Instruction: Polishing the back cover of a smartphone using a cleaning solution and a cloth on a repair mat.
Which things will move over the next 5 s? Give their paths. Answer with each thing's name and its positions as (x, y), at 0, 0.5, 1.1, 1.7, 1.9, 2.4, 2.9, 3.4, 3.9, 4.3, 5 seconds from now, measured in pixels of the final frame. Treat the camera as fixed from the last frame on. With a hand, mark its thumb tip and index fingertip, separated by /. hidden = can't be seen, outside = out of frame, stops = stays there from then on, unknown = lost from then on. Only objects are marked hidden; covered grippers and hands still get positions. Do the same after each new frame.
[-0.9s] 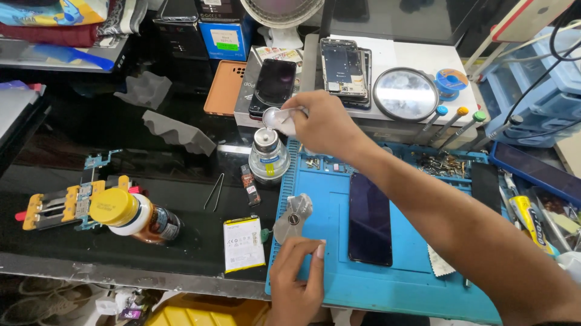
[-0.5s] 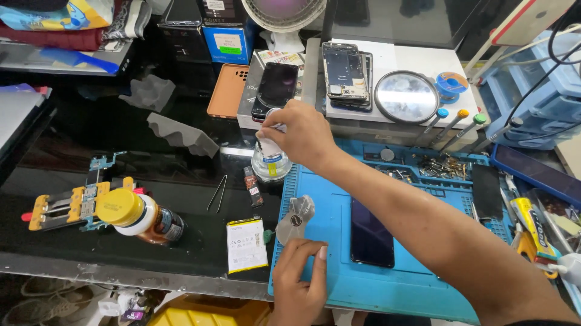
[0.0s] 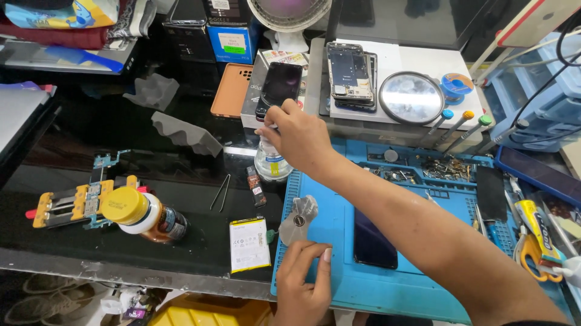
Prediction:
small white cleaning cloth: (269, 139) (269, 140) (273, 137) (372, 222) (374, 230) (379, 255) (373, 196) (391, 200) (396, 234) (378, 239) (373, 199)
left hand: (327, 253)/(331, 248) (326, 254)/(329, 249) (326, 255)/(329, 249) (327, 255)/(330, 250) (327, 256)/(330, 251) (326, 254)/(329, 251) (324, 251)/(326, 247) (323, 249)/(325, 245) (320, 249)/(321, 247) stops
right hand: (260, 130)/(274, 126) (259, 127)/(273, 125) (262, 124)/(276, 124) (363, 256)/(367, 233) (376, 268)/(376, 232) (396, 304)/(357, 252) (380, 228)/(358, 188) (400, 238)/(375, 192) (420, 286)/(382, 234) (401, 293)/(362, 237) (383, 241)/(355, 191)

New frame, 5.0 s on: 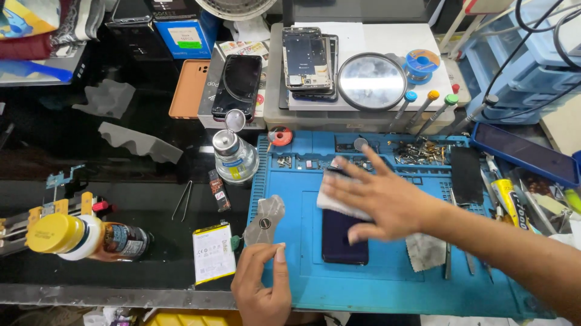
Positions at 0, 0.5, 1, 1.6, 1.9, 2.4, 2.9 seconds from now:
small white cleaning cloth: (340, 195) (363, 256) (348, 217) (340, 211) (359, 200) (364, 249) (378, 281)
right hand: (351, 239)/(322, 188) (388, 314)/(341, 256) (358, 254)/(327, 210) (347, 251)/(318, 204) (368, 232)/(345, 192) (374, 298)/(352, 253) (386, 289)/(373, 291)

